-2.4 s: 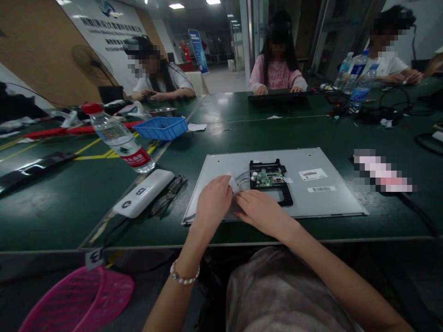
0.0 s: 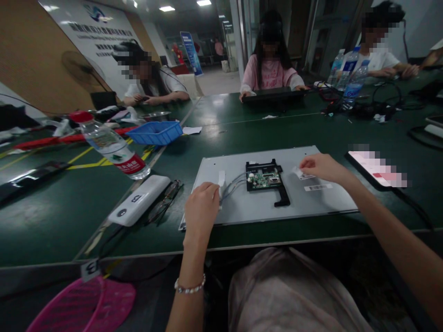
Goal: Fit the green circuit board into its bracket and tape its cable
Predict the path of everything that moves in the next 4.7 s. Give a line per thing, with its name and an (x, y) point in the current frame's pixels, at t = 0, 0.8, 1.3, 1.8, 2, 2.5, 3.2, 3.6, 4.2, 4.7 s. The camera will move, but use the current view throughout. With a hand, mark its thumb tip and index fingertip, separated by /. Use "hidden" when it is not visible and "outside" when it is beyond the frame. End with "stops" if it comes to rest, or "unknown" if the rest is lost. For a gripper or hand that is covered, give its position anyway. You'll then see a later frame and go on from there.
small white tape piece: hidden hidden (287, 159) (288, 160) (288, 160) (289, 160) hidden hidden hidden (253, 161)
left hand: (217, 190)/(221, 190) (219, 193)/(221, 187) (221, 193)/(224, 184) (237, 202)/(236, 181) (246, 210)/(246, 184) (254, 193)/(251, 158) (255, 193)/(248, 162) stops
right hand: (303, 171)/(300, 172) (254, 160)/(254, 164) (292, 161)/(292, 162) (291, 168)/(286, 154) (290, 168)/(286, 154) (290, 163)/(288, 162) (259, 157)/(258, 158) (255, 162)/(255, 165) (256, 165)/(253, 166) (257, 163)/(253, 160)

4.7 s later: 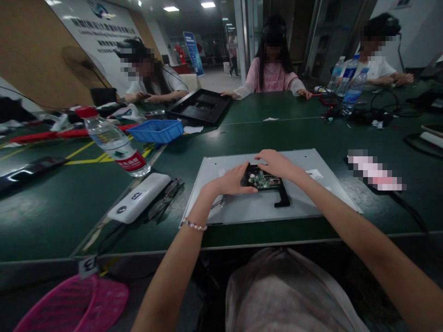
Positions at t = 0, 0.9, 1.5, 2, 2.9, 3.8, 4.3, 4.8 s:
short white tape piece: hidden (296, 175) (296, 174) (286, 176) stops
left hand: (256, 192)/(251, 162) (255, 189)/(251, 156) (256, 190)/(252, 158) (262, 185)/(262, 159) (274, 177)/(284, 178) (279, 184)/(287, 182) (281, 186)/(285, 184) (271, 174)/(274, 165)
right hand: (259, 164)/(254, 161) (298, 174)/(293, 172) (296, 171)/(292, 172) (290, 176)/(286, 174) (289, 178)/(285, 178) (287, 179)/(288, 176) (289, 180)/(285, 179) (288, 175)/(286, 175)

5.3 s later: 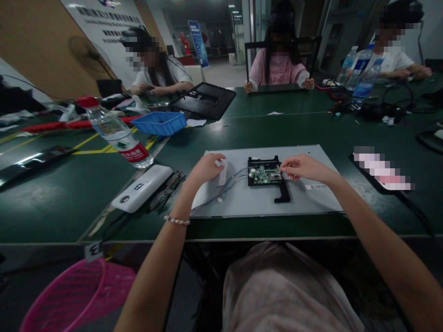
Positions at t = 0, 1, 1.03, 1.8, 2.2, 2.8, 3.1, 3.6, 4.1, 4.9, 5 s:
long white tape strip: (223, 174) (231, 183) (231, 186) (231, 184) (230, 185) (230, 187) (231, 184) (228, 179) (226, 179) (219, 180) (220, 179)
short white tape piece: (286, 175) (287, 178) (287, 178) (287, 178) (287, 178) (286, 179) (286, 175) (298, 172) stops
left hand: (222, 166)/(226, 160) (224, 181)/(229, 173) (225, 184)/(231, 175) (231, 190)/(233, 177) (232, 190)/(232, 178) (228, 186)/(231, 177) (233, 190)/(238, 181) (236, 192)/(238, 182) (237, 195)/(237, 187) (220, 185)/(225, 180) (219, 183)/(225, 179)
right hand: (283, 170)/(281, 173) (234, 209)/(234, 189) (230, 210)/(232, 190) (229, 222)/(231, 197) (235, 221)/(232, 201) (283, 186)/(275, 179) (289, 178)/(284, 173) (301, 170)/(300, 168) (264, 161)/(259, 157) (285, 153)/(281, 155) (286, 153)/(281, 155)

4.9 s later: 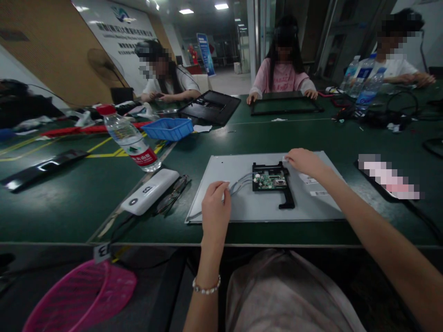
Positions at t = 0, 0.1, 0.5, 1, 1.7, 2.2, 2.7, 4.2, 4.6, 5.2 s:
small white tape piece: (284, 159) (285, 159) (286, 158) (286, 164) (286, 164) (284, 160) (286, 160) (258, 162) stops
left hand: (226, 189)/(231, 184) (226, 188)/(231, 183) (227, 189)/(229, 185) (234, 182)/(234, 174) (230, 178)/(237, 168) (260, 188)/(261, 158) (256, 192)/(257, 159) stops
right hand: (290, 159)/(286, 160) (291, 159)/(286, 160) (294, 160)/(290, 160) (289, 163)/(287, 160) (285, 164)/(285, 161) (288, 160)/(286, 162) (286, 160)/(286, 161) (262, 163)/(260, 165) stops

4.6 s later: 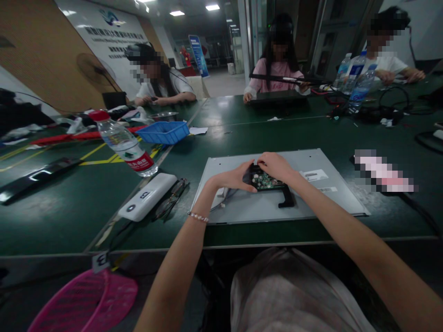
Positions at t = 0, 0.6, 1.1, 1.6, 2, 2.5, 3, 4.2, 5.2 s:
short white tape piece: (303, 175) (303, 175) (303, 175) (303, 175) (303, 175) (303, 175) (303, 175) (292, 174) (290, 178)
left hand: (257, 192)/(256, 160) (256, 192)/(256, 159) (256, 192)/(257, 159) (256, 193)/(255, 159) (257, 193)/(257, 160) (256, 192)/(257, 159) (267, 183)/(268, 158) (279, 186)/(286, 175) (282, 188)/(290, 181)
right hand: (260, 163)/(258, 166) (259, 162)/(258, 163) (258, 163)/(258, 165) (262, 157)/(258, 158) (261, 163)/(259, 165) (263, 163)/(257, 163) (295, 160)/(287, 159) (296, 175)/(292, 175) (295, 180)/(293, 181)

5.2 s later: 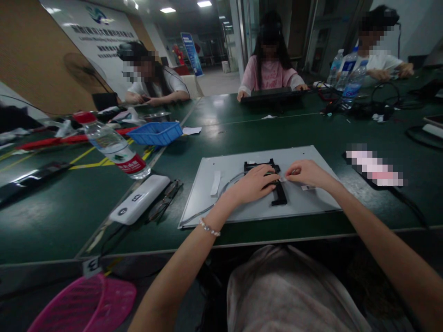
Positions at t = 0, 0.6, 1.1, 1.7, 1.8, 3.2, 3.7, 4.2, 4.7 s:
long white tape strip: (215, 183) (215, 183) (217, 184) (230, 187) (232, 187) (229, 187) (229, 188) (231, 190) (231, 191)
left hand: (275, 186)/(283, 180) (236, 166)/(239, 157) (218, 174)/(221, 174) (225, 174)/(226, 174) (226, 179)/(226, 170) (232, 192)/(224, 178) (231, 193)/(235, 191) (232, 194)/(234, 191) (235, 196)/(232, 189)
right hand: (288, 178)/(287, 180) (290, 170)/(287, 172) (289, 171)/(285, 173) (267, 190)/(256, 180) (253, 201)/(242, 189) (244, 216)/(235, 200) (248, 215)/(238, 207) stops

